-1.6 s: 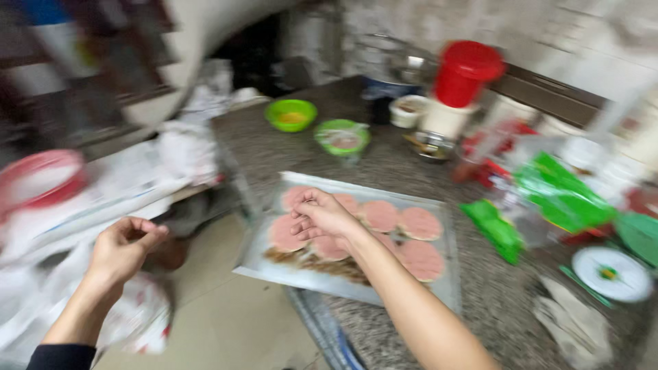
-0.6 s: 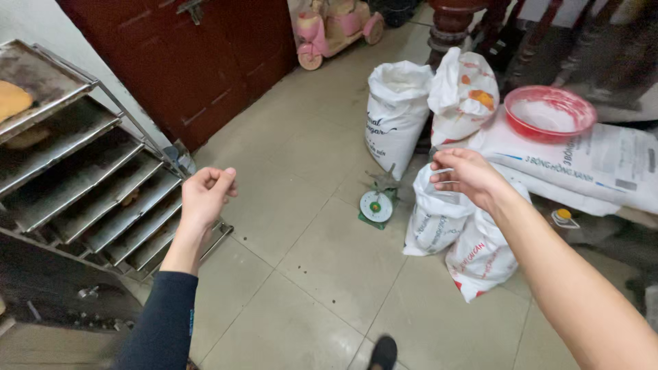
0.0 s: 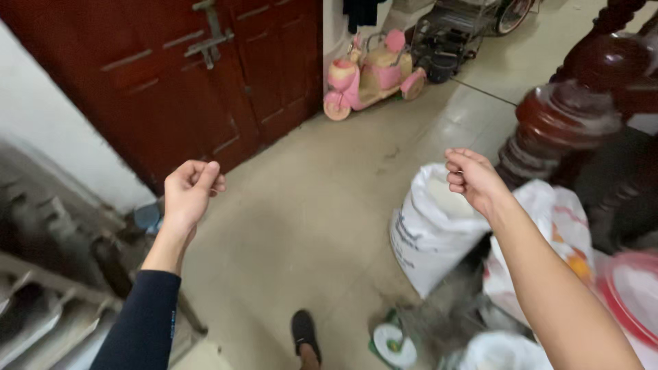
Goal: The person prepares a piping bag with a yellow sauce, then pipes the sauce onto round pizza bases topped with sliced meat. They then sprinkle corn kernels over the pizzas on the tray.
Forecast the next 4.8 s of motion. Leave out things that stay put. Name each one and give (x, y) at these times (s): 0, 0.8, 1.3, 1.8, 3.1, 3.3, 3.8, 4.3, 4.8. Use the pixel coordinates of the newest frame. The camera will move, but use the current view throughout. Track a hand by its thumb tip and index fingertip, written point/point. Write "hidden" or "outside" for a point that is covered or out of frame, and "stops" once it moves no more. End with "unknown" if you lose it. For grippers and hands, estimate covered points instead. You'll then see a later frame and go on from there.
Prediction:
left hand: (214, 164)/(217, 174) (359, 3)/(361, 8) outside outside outside outside outside outside outside
right hand: (448, 155)/(451, 159) (495, 28)/(491, 34) outside outside outside outside outside outside outside

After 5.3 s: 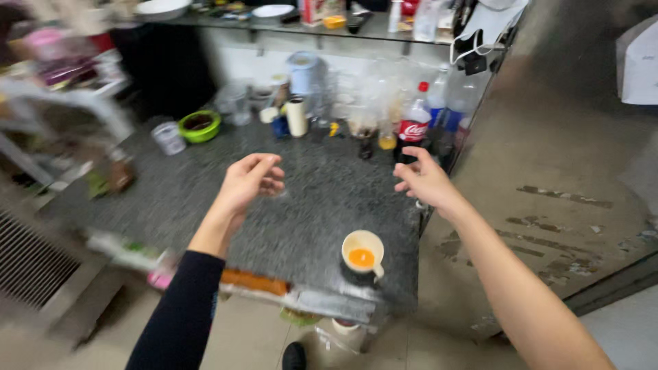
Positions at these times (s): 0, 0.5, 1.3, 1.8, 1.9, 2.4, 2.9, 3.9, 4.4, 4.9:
clear plastic piping bag: (388, 123) (388, 123) (392, 95) (363, 103) (361, 117) outside hidden hidden hidden hidden
left hand: (270, 160)/(279, 163) (381, 90)/(383, 94) (391, 94)/(396, 96) (375, 82)/(381, 86) (383, 91)/(391, 98) unknown
right hand: (398, 169)/(402, 154) (405, 135)/(408, 130) (411, 142)/(403, 148) (416, 162)/(411, 167) (429, 181)/(425, 181) outside unknown

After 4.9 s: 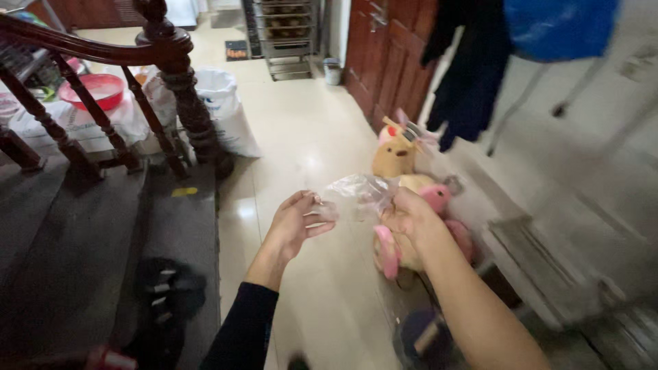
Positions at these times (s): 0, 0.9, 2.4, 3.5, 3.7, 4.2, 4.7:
clear plastic piping bag: (356, 196) (293, 46) outside outside outside outside outside
left hand: (310, 196)/(317, 203) (269, 39)/(275, 45) outside outside outside outside outside
right hand: (386, 181)/(378, 182) (310, 32)/(302, 37) outside outside outside outside outside

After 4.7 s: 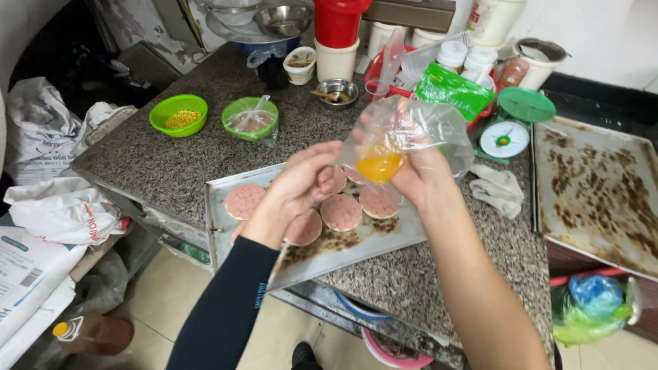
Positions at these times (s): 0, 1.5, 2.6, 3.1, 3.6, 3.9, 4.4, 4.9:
clear plastic piping bag: (403, 142) (396, 103) (387, 57) (370, 57) (357, 69) (358, 59) (371, 46) (405, 55)
metal baking tray with pizzas: (314, 221) (321, 213) (319, 136) stops
red bucket lid: (342, 3) (342, 3) outside outside (236, 85) (238, 86) (245, 82) (245, 82)
red bucket of yellow sauce: (338, 23) (338, 23) (338, 23) (338, 23) (338, 23) (338, 23) (344, 15) (338, 5)
left hand: (334, 155)/(342, 142) (236, 157)/(230, 162) (357, 26)/outside (291, 20)/outside (258, 110)/(237, 85) (260, 100)/(241, 85) (334, 3)/(333, 16) (327, 11)/(323, 13)
right hand: (407, 104)/(384, 106) (381, 98)/(383, 84) (369, 49)/(383, 40) (354, 50)/(360, 41) (342, 64)/(351, 54) (342, 53)/(354, 43) (359, 33)/(375, 28) (394, 44)/(412, 38)

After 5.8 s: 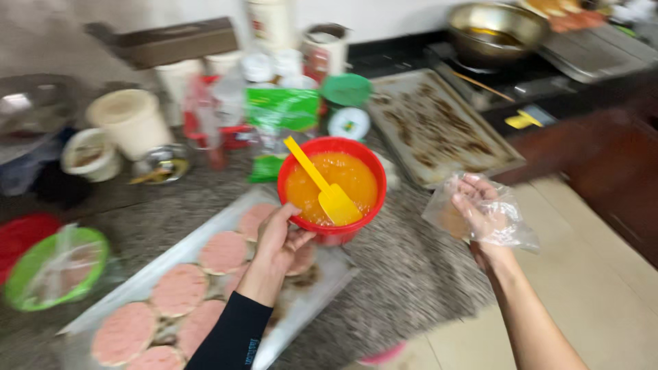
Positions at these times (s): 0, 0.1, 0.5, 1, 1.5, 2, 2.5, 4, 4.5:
clear plastic piping bag: (473, 214) (511, 239) (576, 287) (636, 305) outside hidden hidden hidden hidden
red bucket of yellow sauce: (332, 190) (368, 207) (400, 226) (400, 206) hidden hidden hidden hidden hidden
left hand: (296, 207)/(297, 205) (328, 221)/(330, 221) (370, 232)/(369, 231) (430, 249)/(430, 247) outside unknown
right hand: (456, 197)/(466, 178) (492, 222)/(502, 201) (555, 273)/(568, 247) (618, 295)/(653, 262) outside unknown

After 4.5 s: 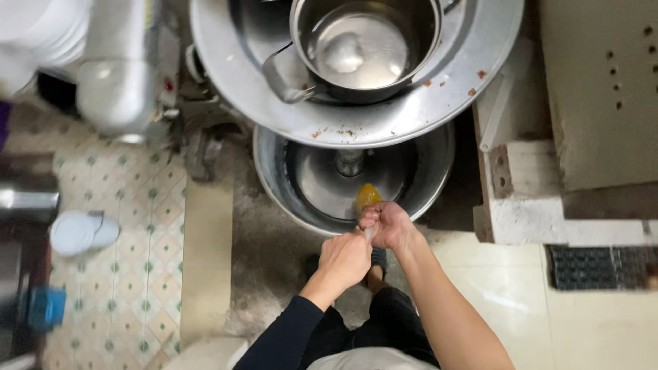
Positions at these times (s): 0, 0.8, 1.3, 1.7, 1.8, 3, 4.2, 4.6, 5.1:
clear plastic piping bag: (367, 209) (364, 211) (366, 217) (363, 219) (362, 220) (359, 235) (358, 205) (356, 231) (354, 241)
left hand: (368, 242)/(360, 246) (355, 232)/(352, 239) (355, 237)/(351, 248) (356, 235)/(350, 248) (353, 237)/(350, 250) (352, 245)/(346, 261) (339, 219)/(334, 233) (341, 244)/(337, 256) (335, 256)/(331, 266)
right hand: (368, 205)/(376, 208) (366, 212)/(371, 214) (371, 212)/(374, 215) (368, 208)/(374, 213) (370, 210)/(375, 214) (377, 207)/(384, 212) (367, 203)/(356, 192) (380, 199)/(388, 208) (386, 186)/(395, 194)

